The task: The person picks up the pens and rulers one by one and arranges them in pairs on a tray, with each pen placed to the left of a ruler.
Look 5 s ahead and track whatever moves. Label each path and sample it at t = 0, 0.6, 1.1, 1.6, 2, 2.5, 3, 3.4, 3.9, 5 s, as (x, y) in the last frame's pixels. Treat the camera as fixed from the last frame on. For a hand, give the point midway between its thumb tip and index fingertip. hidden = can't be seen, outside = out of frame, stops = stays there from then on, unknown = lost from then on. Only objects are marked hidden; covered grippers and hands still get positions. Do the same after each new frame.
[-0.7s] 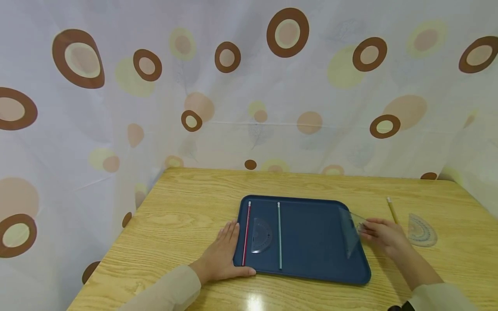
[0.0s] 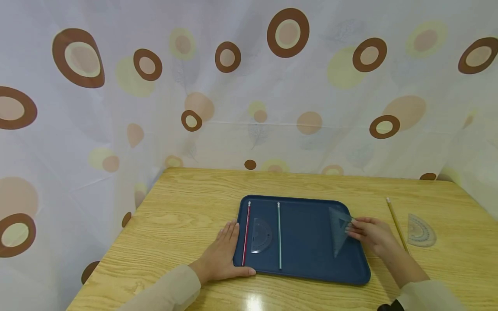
clear triangle ruler: (339, 227) (329, 227) (326, 227) (323, 229) (312, 229) (302, 230) (297, 230) stops
right hand: (351, 218) (342, 217) (341, 218) (336, 219) (326, 219) (317, 219) (311, 219) unknown

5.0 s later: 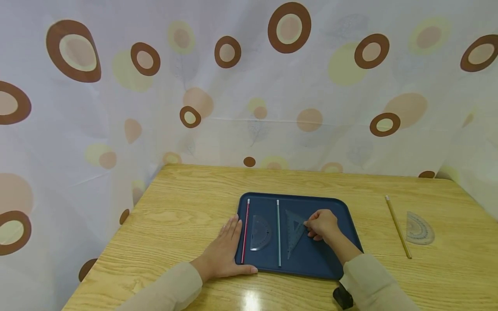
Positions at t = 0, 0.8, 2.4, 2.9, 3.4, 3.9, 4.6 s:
right hand: (310, 222) (315, 217) (353, 213) (371, 216) (386, 218) (396, 216) (399, 216)

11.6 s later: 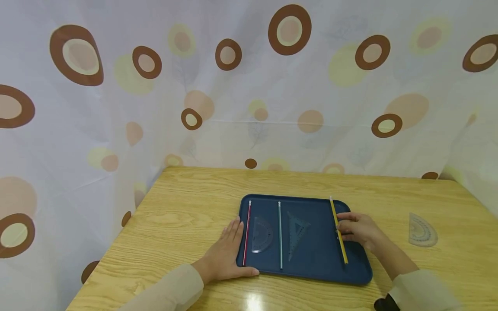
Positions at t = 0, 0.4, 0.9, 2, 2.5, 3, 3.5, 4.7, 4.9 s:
yellow pencil: (338, 230) (331, 232) (327, 235) (322, 236) stops
right hand: (339, 219) (332, 220) (328, 223) (325, 227) (324, 228) (324, 229) (322, 229) (332, 220) (336, 219)

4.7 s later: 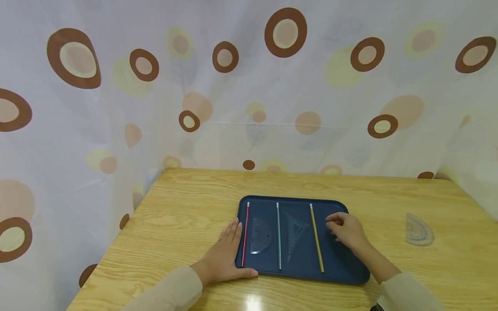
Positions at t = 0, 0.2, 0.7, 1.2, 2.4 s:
right hand: (330, 220) (334, 219) (350, 212) (360, 214) (388, 217)

